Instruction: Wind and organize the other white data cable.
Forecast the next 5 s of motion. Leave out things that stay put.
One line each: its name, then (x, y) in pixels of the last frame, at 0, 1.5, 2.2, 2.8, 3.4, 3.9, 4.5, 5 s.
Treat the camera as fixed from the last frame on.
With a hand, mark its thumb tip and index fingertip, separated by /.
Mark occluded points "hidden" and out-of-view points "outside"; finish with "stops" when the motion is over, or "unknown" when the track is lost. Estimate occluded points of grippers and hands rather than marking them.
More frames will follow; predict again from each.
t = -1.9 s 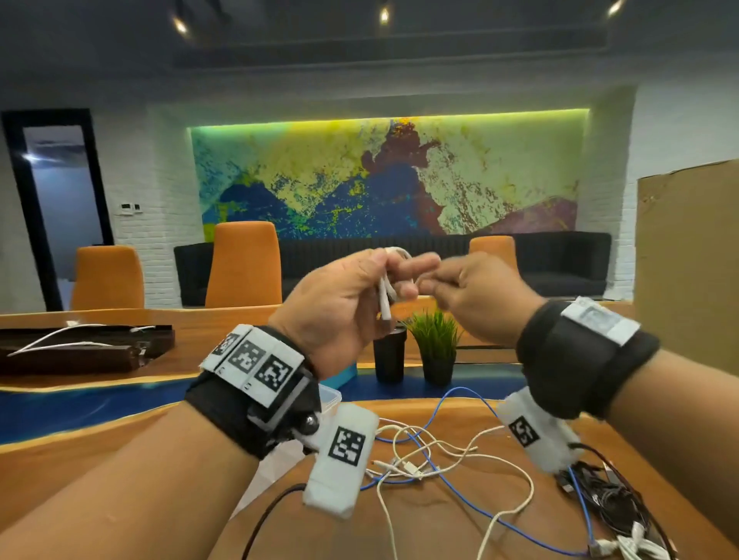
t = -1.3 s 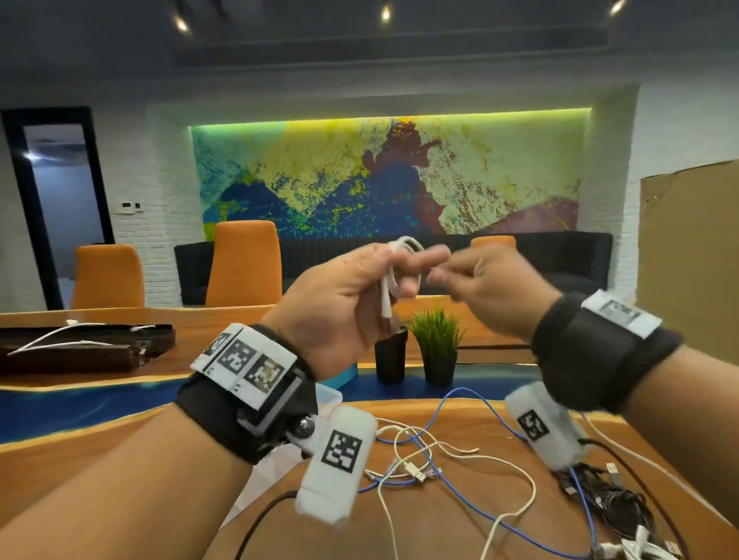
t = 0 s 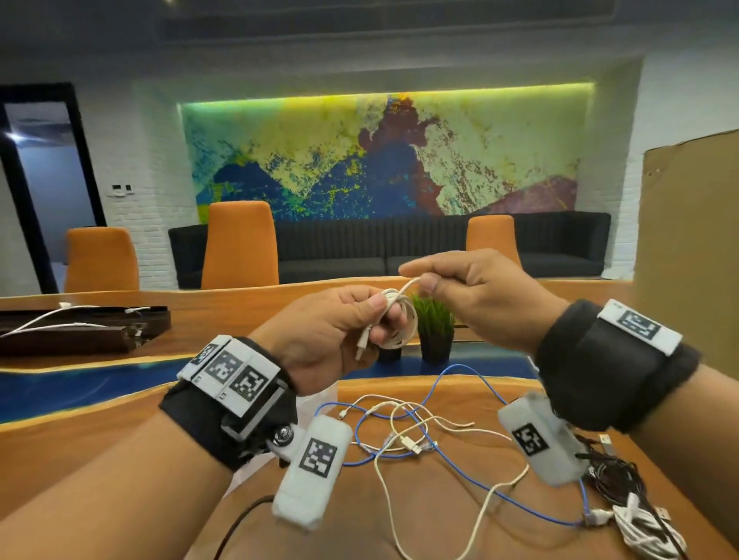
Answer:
white USB data cable: (393, 316) (384, 317) (400, 323) (406, 321) (357, 305) (376, 308) (400, 316) (404, 310)
left hand: (390, 298)/(401, 315) (376, 307)/(377, 303) (391, 314)/(394, 307) (396, 315)/(397, 307) (354, 299)/(354, 293) (364, 303)/(365, 299) (387, 308)/(388, 302) (390, 304)/(390, 298)
right hand: (420, 280)/(400, 276) (434, 315)/(421, 312) (451, 295)/(446, 292) (418, 308)/(403, 312) (443, 309)/(437, 317) (454, 310)/(448, 310) (437, 302)/(429, 298) (406, 323)/(398, 325)

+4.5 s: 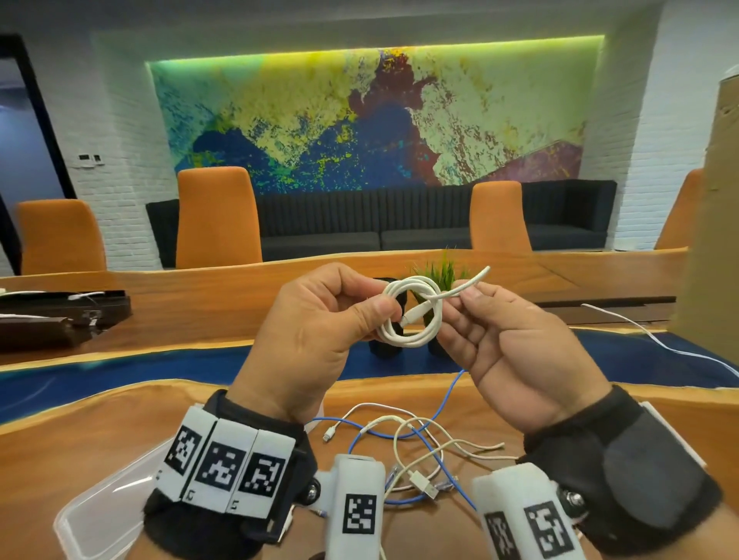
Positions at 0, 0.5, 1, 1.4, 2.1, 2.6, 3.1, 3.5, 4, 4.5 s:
white USB data cable: (410, 312) (420, 307) (414, 308) (430, 324) (415, 333) (439, 346) (420, 368) (435, 357) (429, 357) (425, 349)
left hand: (390, 302)/(392, 291) (395, 294)/(395, 285) (389, 293)/(395, 283) (407, 297)/(411, 298) (411, 303)/(408, 302) (442, 349)/(436, 326) (422, 347)/(428, 348) (423, 335)/(424, 326) (416, 333)/(418, 321) (416, 323)/(431, 318)
right hand: (466, 289)/(453, 282) (428, 332)/(412, 332) (405, 370)/(411, 371) (432, 330)/(434, 330) (421, 332)/(410, 327) (444, 318)/(431, 333) (430, 330)/(435, 352) (433, 319)/(421, 327) (435, 330)/(402, 324) (427, 344)/(413, 333)

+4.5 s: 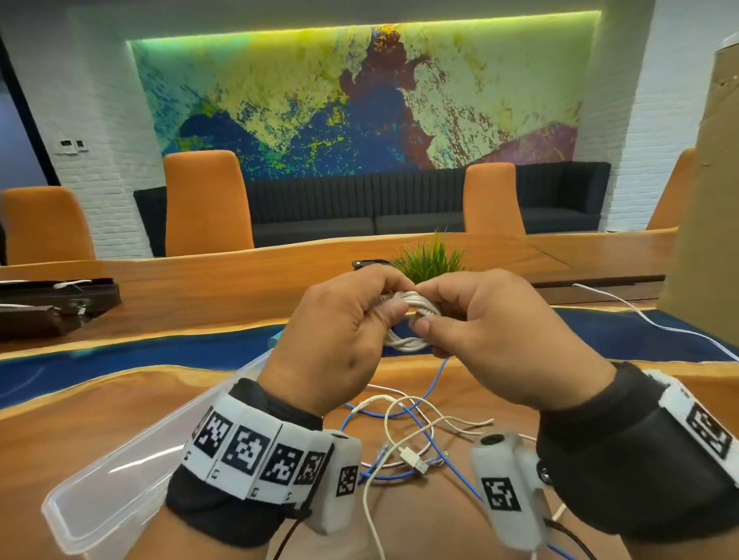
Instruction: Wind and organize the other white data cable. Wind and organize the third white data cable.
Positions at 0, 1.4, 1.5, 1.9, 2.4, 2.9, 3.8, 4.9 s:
white USB data cable: (409, 321) (625, 347) (650, 369) outside hidden hidden hidden hidden
off-white USB data cable: (420, 427) (555, 552) (587, 530) (543, 478) (514, 171) outside hidden hidden
left hand: (403, 299)/(418, 294) outside/(536, 514) outside (486, 501)/(503, 503) (402, 199)/(437, 214) (261, 110)/(301, 104) (521, 445)/(490, 391) unknown
right hand: (414, 320)/(400, 309) (563, 300)/(555, 297) (592, 326)/(582, 324) (696, 450)/(679, 452) (491, 245)/(481, 141) outside unknown

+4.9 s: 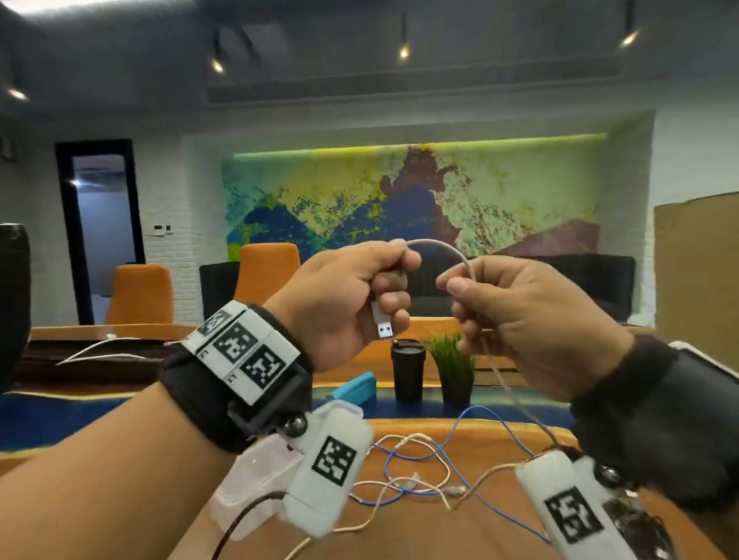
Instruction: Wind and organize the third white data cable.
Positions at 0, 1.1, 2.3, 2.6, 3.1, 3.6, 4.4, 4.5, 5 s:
off-white USB data cable: (453, 251) (458, 322) (446, 353) (445, 361) (412, 329) (430, 363) (429, 361) (431, 357) (430, 348)
left hand: (404, 242)/(420, 263) (446, 316)/(470, 341) (447, 358)/(435, 375) (437, 362)/(441, 390) (413, 302)/(433, 325) (424, 357)/(450, 394) (413, 323)/(426, 347) (416, 323)/(429, 341) (425, 345)/(430, 333)
right hand: (446, 288)/(435, 291) (487, 307)/(479, 316) (445, 395)/(465, 413) (460, 350)/(471, 360) (419, 423)/(405, 411) (460, 330)/(452, 347) (431, 336)/(420, 349) (435, 333)/(424, 346) (433, 329)/(423, 335)

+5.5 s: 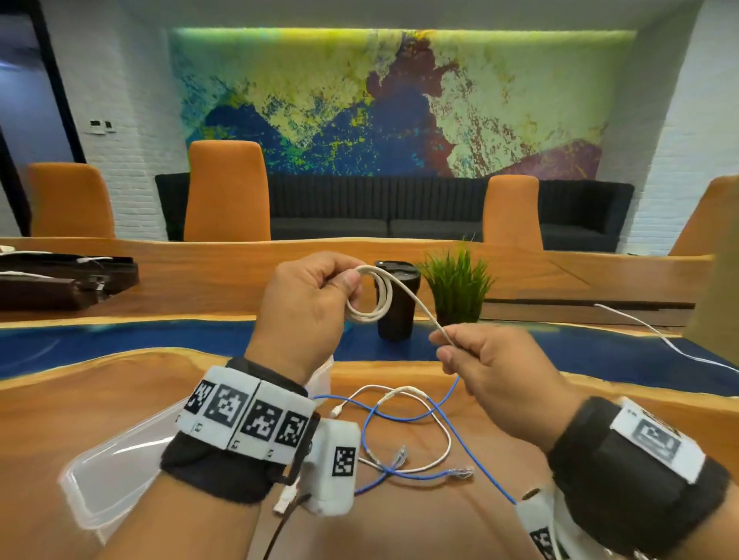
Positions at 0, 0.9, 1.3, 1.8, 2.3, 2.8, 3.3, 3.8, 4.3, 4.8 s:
off-white USB data cable: (368, 293) (395, 283) (432, 303) (446, 307) (368, 273) (356, 262) (406, 281) (413, 287) (441, 295) (337, 225)
left hand: (353, 269)/(372, 269) (372, 263)/(399, 253) (410, 281)/(439, 273) (418, 284)/(447, 272) (351, 260)/(369, 252) (339, 252)/(359, 254) (382, 268)/(406, 267) (390, 270)/(415, 272) (421, 275)/(437, 272) (318, 215)/(334, 207)
right hand: (439, 345)/(424, 342) (529, 261)/(506, 249) (504, 283)/(467, 269) (452, 331)/(436, 329) (594, 232)/(574, 232) (472, 323)/(467, 328) (497, 281)/(486, 270) (506, 275)/(490, 262) (464, 307)/(429, 306) (438, 339)/(429, 343)

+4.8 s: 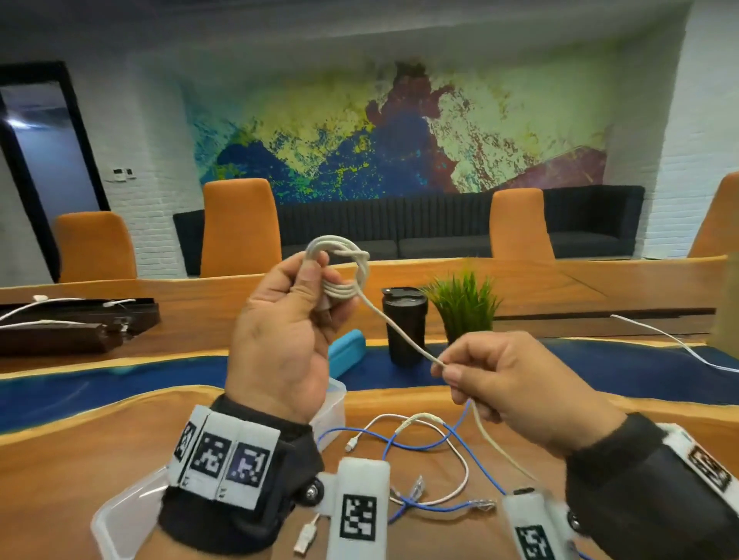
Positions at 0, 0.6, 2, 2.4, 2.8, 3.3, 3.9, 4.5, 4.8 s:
off-white USB data cable: (337, 268) (452, 350) (441, 359) (452, 365) (430, 373) (439, 384) (438, 351) (414, 336) (438, 396)
left hand: (319, 261)/(333, 253) (433, 325)/(455, 333) (428, 341)/(446, 347) (445, 355)/(458, 361) (427, 353)/(427, 372) (429, 360)/(443, 379) (421, 327)/(437, 334) (404, 339)/(405, 327) (447, 379)/(444, 359)
right hand: (443, 368)/(434, 373) (488, 300)/(474, 304) (492, 328)/(490, 333) (482, 309)/(485, 314) (478, 306)/(481, 308) (463, 327)/(452, 334) (454, 334)/(435, 360) (479, 322)/(469, 335) (450, 351)/(449, 360)

